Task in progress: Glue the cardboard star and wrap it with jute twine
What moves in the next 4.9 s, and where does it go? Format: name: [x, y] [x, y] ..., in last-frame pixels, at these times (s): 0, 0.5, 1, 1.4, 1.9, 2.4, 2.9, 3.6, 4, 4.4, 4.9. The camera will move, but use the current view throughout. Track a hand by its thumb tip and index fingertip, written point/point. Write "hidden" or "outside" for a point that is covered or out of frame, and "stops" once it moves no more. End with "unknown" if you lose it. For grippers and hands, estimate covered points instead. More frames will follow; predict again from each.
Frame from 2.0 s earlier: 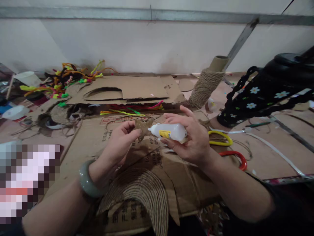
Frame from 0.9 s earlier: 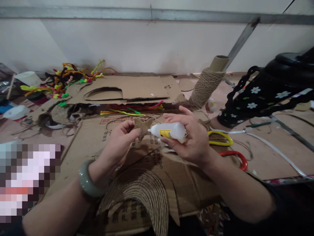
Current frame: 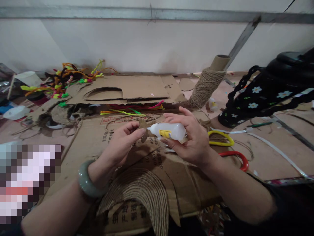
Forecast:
white glue bottle with yellow label: [169, 131] [172, 129] [176, 129] stops
left hand: [147, 130]/[146, 127] [141, 125]/[142, 127] [144, 129]/[142, 124] [144, 132]/[146, 126] stops
right hand: [161, 140]/[167, 124] [163, 139]/[172, 122] [166, 139]/[176, 121] [167, 140]/[178, 122] [167, 142]/[178, 124] [167, 144]/[177, 122] stops

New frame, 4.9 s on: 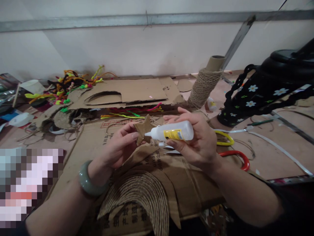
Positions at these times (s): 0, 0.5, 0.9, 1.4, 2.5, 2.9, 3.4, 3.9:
small cardboard star: [144, 129] [146, 131] [144, 130] [142, 127] [143, 129] [144, 131] [148, 134] [149, 134]
left hand: [141, 134]/[142, 128] [143, 136]/[145, 130] [140, 134]/[141, 127] [139, 133]/[140, 125] [140, 134]/[141, 127] [143, 135]/[143, 129] [147, 137]/[148, 132] [146, 138]/[148, 132]
right hand: [165, 144]/[173, 123] [166, 144]/[174, 127] [165, 145]/[173, 128] [163, 146]/[171, 127] [166, 140]/[174, 122] [167, 141]/[175, 122] [168, 143]/[177, 127] [169, 143]/[174, 131]

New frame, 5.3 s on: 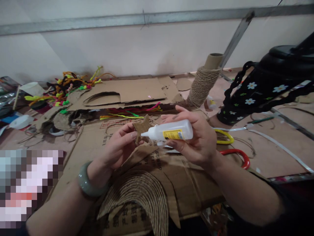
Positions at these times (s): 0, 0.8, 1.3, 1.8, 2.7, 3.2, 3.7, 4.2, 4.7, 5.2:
white glue bottle with yellow label: [171, 131] [168, 130] [168, 129] [167, 131] [173, 122] [171, 126] [174, 117] [171, 119] [168, 120] [167, 120]
small cardboard star: [142, 129] [139, 126] [139, 126] [140, 127] [141, 129] [141, 129] [139, 127] [140, 128] [136, 126] [134, 125]
left hand: [139, 133]/[140, 127] [135, 130]/[135, 124] [136, 131]/[137, 124] [137, 131]/[137, 125] [140, 133]/[140, 127] [139, 133]/[140, 127] [135, 131]/[137, 123] [136, 131]/[137, 124] [132, 129]/[135, 122] [130, 128]/[133, 122]
right hand: [164, 145]/[171, 122] [162, 143]/[167, 122] [162, 142]/[168, 121] [161, 143]/[168, 122] [166, 133]/[173, 115] [164, 137]/[171, 117] [170, 124]/[179, 108] [168, 129]/[175, 112] [166, 127]/[171, 112] [167, 127]/[170, 113]

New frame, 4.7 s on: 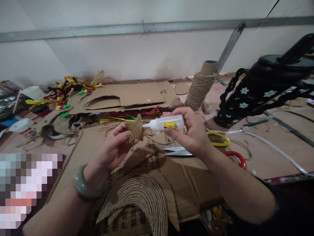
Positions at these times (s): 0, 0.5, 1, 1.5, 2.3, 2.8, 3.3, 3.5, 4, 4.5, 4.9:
small cardboard star: [135, 129] [133, 128] [136, 130] [138, 130] stops
left hand: [132, 132]/[134, 126] [130, 131]/[133, 125] [133, 132]/[136, 127] [136, 134]/[137, 129] stops
right hand: [164, 130]/[169, 116] [165, 130]/[169, 117] [167, 130]/[171, 115] [168, 131]/[171, 117] [168, 131]/[173, 122] [169, 130]/[173, 117] [168, 131]/[172, 119] [167, 132]/[171, 118] [166, 134]/[169, 118] stops

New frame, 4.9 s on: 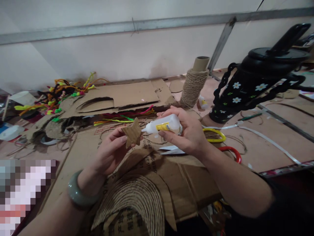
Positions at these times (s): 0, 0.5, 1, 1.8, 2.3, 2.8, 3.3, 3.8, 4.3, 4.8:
white glue bottle with yellow label: [164, 125] [163, 125] [165, 125] [165, 123] [164, 124] [163, 126] [160, 131] [163, 126] [162, 125] [157, 123]
small cardboard star: [132, 133] [133, 134] [132, 134] [137, 138] [137, 137] [137, 138] [138, 139] [133, 133] [133, 132] [128, 129]
left hand: [130, 136]/[132, 129] [132, 138]/[134, 131] [131, 138]/[133, 130] [135, 140]/[137, 131] [133, 139]/[136, 131] [135, 139]/[138, 132] [134, 139]/[137, 132] [133, 136]/[135, 131] [131, 135]/[134, 130] [127, 133]/[129, 127]
right hand: [158, 133]/[161, 119] [158, 136]/[161, 120] [160, 135]/[163, 119] [160, 134]/[164, 116] [159, 134]/[163, 118] [158, 138]/[162, 121] [156, 143]/[159, 124] [158, 136]/[161, 119] [158, 135]/[160, 119] [157, 129]/[159, 117]

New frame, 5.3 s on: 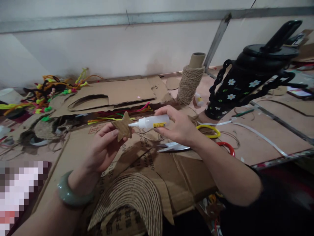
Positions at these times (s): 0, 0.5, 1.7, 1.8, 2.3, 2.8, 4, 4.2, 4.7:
white glue bottle with yellow label: [154, 122] [164, 106] [180, 103] [179, 103] [179, 102] [176, 103] [175, 106] stops
small cardboard star: [123, 126] [124, 126] [129, 130] [129, 131] [130, 131] [130, 131] [136, 141] [136, 141] [138, 137]
left hand: [121, 130]/[122, 124] [121, 130]/[122, 125] [127, 133]/[129, 128] [128, 133]/[129, 128] [128, 134]/[130, 128] [128, 133]/[130, 128] [130, 141]/[137, 132] [130, 141]/[136, 135] [128, 134]/[134, 130]
right hand: [157, 127]/[155, 118] [168, 115]/[162, 106] [179, 109]/[180, 104] [179, 109]/[180, 104] [178, 110]/[179, 105] [175, 111]/[176, 106] [145, 131]/[144, 131] [144, 130]/[143, 131] [146, 124]/[149, 129]

